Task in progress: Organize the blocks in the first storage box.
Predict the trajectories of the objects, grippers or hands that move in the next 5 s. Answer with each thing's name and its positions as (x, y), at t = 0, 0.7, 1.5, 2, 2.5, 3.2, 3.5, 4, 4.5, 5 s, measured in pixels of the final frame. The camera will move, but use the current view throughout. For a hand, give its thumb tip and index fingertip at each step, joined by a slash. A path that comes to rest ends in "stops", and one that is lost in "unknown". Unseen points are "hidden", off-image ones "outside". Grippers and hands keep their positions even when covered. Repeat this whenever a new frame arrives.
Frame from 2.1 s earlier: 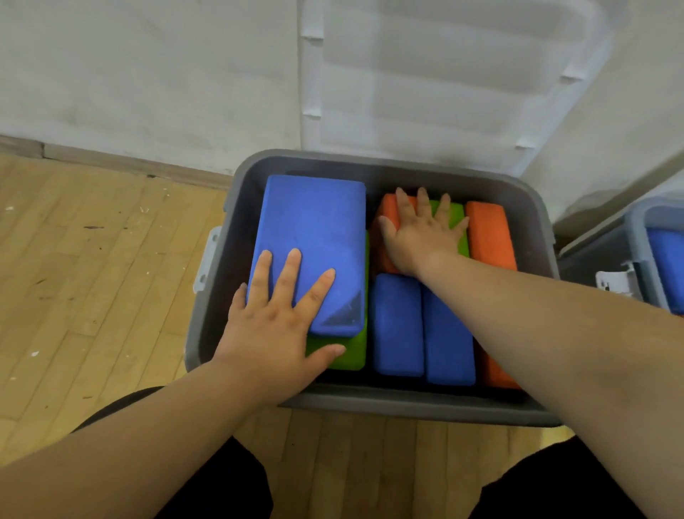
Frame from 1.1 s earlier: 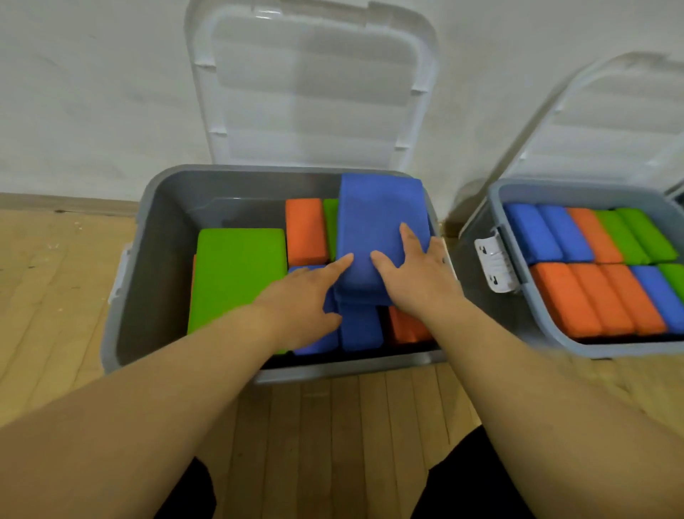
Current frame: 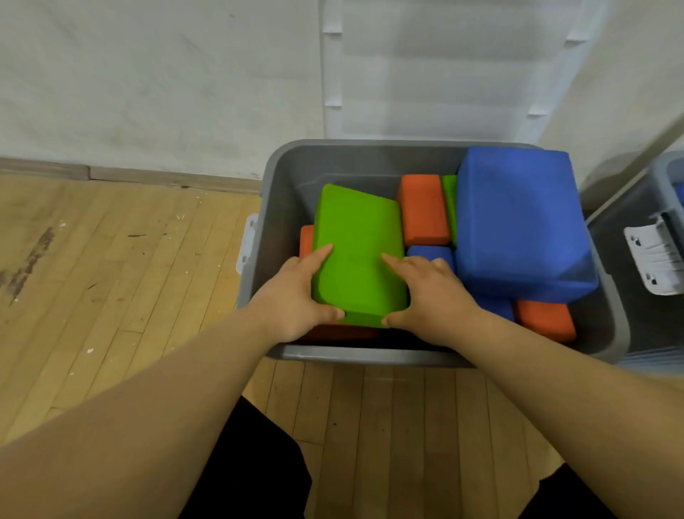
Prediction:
green foam block: (358, 255) (458, 141) (547, 201) stops
orange foam block: (308, 244) (308, 244) (308, 244) (324, 280) (310, 180) (202, 173) (199, 175) (191, 172) (183, 166) (183, 167)
blue foam block: hidden hidden hidden hidden (307, 308) (333, 285) (325, 284) (324, 277) (325, 219) (329, 212)
left hand: (344, 317)/(329, 241) (438, 194)/(419, 147) (307, 273)/(275, 225) (297, 281)/(265, 237) (293, 241)/(242, 187) (209, 220)/(143, 188) (211, 220)/(144, 190) (215, 221)/(148, 187) (213, 215)/(148, 184) (211, 212)/(148, 183)
right hand: (380, 322)/(384, 251) (475, 194)/(505, 136) (375, 249)/(373, 218) (334, 307)/(383, 262) (340, 229)/(402, 168) (332, 311)/(380, 282) (319, 316)/(365, 275) (325, 307)/(360, 248) (345, 215)/(358, 196) (343, 196)/(368, 158)

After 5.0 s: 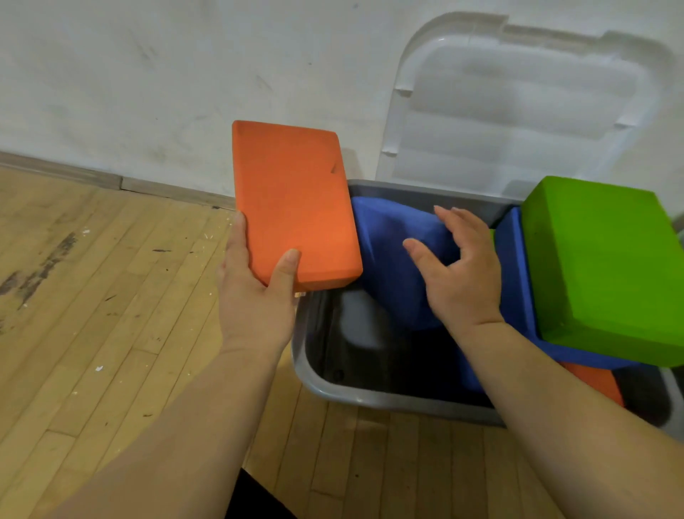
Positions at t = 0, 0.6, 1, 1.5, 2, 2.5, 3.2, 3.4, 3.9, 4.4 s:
blue foam block: (515, 278) (515, 278) (515, 278) (515, 278) (515, 278) (515, 278) (515, 278) (515, 278) (515, 278) (567, 280)
green foam block: (604, 270) (604, 270) (604, 270) (604, 270) (604, 270) (587, 262) (502, 198) (481, 218) (458, 225) (425, 250)
orange foam block: (296, 205) (300, 203) (380, 239) (378, 297) (390, 333) stops
blue foam block: (401, 257) (413, 344) (428, 340) stops
left hand: (289, 246)/(230, 211) (294, 248)/(237, 211) (363, 256)/(327, 208) (371, 283)/(359, 219) (380, 331)/(374, 281) (531, 343)/(518, 270) (522, 246)/(493, 151) (485, 259)/(493, 176) (477, 259)/(456, 195) (434, 283)/(420, 244)
right hand: (413, 242)/(440, 210) (398, 298)/(413, 277) (392, 328)/(417, 219) (397, 314)/(417, 233) (421, 335)/(418, 289) (578, 353)/(606, 230) (523, 278)/(590, 169) (526, 234)/(575, 164) (523, 272)/(557, 226) (526, 283)/(564, 245)

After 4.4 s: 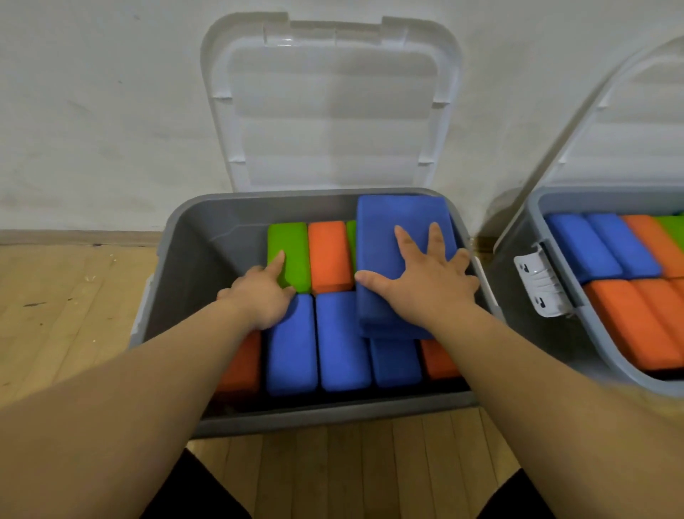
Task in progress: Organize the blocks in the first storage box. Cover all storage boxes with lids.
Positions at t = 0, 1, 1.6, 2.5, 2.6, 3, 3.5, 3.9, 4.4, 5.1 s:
blue foam block: (404, 262) (258, 216) (234, 226) (248, 252) (248, 252) (248, 252) (248, 252) hidden hidden hidden
white plastic lid: (331, 105) (331, 105) (331, 105) (331, 105) (331, 105) (331, 105) (342, 101) (321, 136) (288, 229) (335, 295)
left hand: (296, 287)/(282, 250) (242, 238)/(208, 144) (234, 251)/(223, 196) (263, 271)/(243, 239) (262, 272)/(242, 241) (241, 181)/(214, 137) (315, 42)/(281, 20) (288, 13)/(253, 50) (67, 135)/(10, 109) (123, 230)/(121, 199)
right hand: (358, 274)/(402, 227) (289, 243)/(304, 164) (275, 241)/(292, 216) (307, 286)/(329, 241) (307, 285)/(329, 242) (335, 186)/(353, 130) (377, 57)/(385, 14) (337, 29)/(334, 33) (144, 73)/(188, 76) (202, 179)/(222, 162)

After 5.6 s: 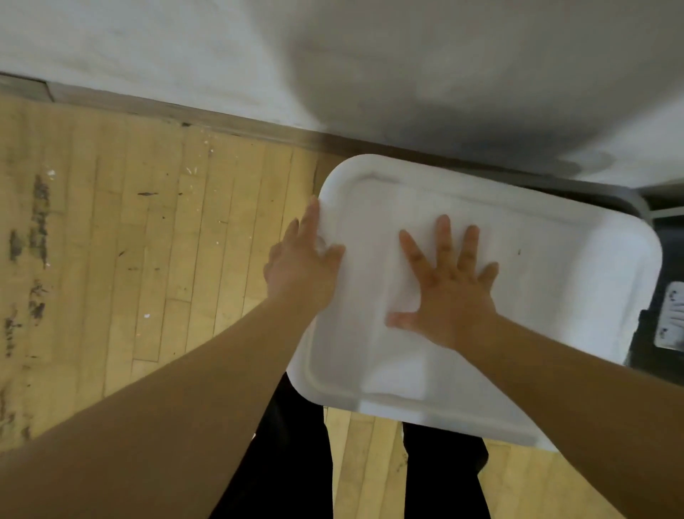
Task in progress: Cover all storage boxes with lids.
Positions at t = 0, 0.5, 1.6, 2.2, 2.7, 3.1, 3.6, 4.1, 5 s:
left hand: (338, 240)/(311, 195) (339, 323)/(312, 263) (524, 340)/(552, 252) (534, 342)/(563, 251) outside outside outside outside outside
right hand: (384, 318)/(411, 231) (400, 317)/(412, 229) (600, 302)/(618, 303) (589, 363)/(660, 313) outside outside outside outside outside

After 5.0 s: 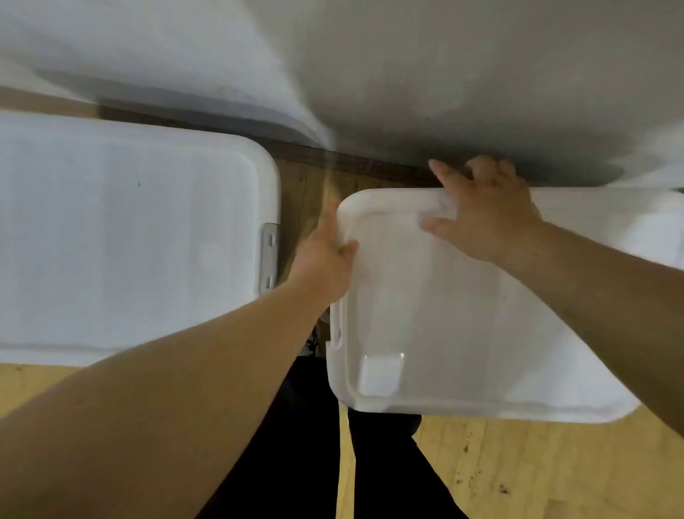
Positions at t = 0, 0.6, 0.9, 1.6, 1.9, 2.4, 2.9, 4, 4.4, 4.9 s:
white plastic lid: (502, 302) (488, 297) (477, 291) stops
left hand: (355, 239)/(334, 194) (371, 311)/(323, 256) (362, 335)/(335, 275) (391, 325)/(384, 259) (495, 321)/(535, 249) (479, 327)/(516, 256) (488, 330)/(518, 256) outside outside outside
right hand: (418, 220)/(435, 158) (403, 330)/(418, 255) (402, 331)/(417, 255) (446, 336)/(472, 277) (559, 313)/(624, 302) (570, 326)/(591, 327) (562, 360)/(606, 330) outside outside outside

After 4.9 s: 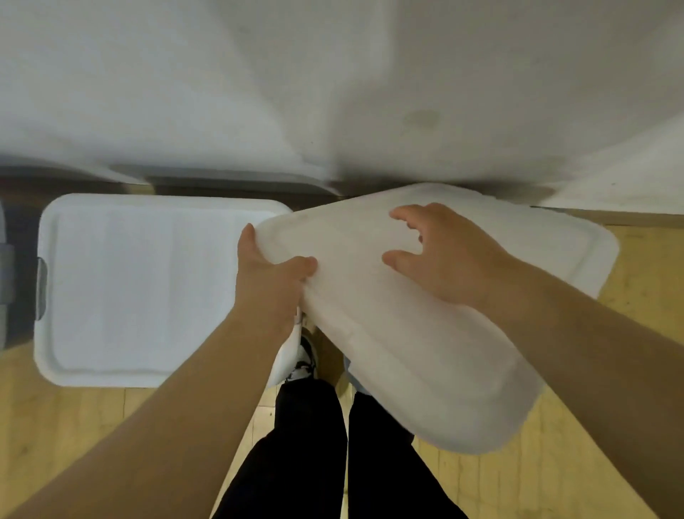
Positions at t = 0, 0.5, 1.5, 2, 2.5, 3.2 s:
white plastic lid: (438, 305) (447, 329) (462, 292) (464, 283) stops
left hand: (310, 260)/(252, 222) (325, 266)/(299, 226) (364, 319)/(328, 281) (365, 322)/(339, 277) (394, 311)/(374, 257) (503, 328)/(512, 265)
right hand: (381, 251)/(390, 205) (361, 225)/(359, 199) (394, 320)/(398, 257) (396, 313)/(398, 252) (427, 310)/(439, 258) (548, 288)/(564, 287)

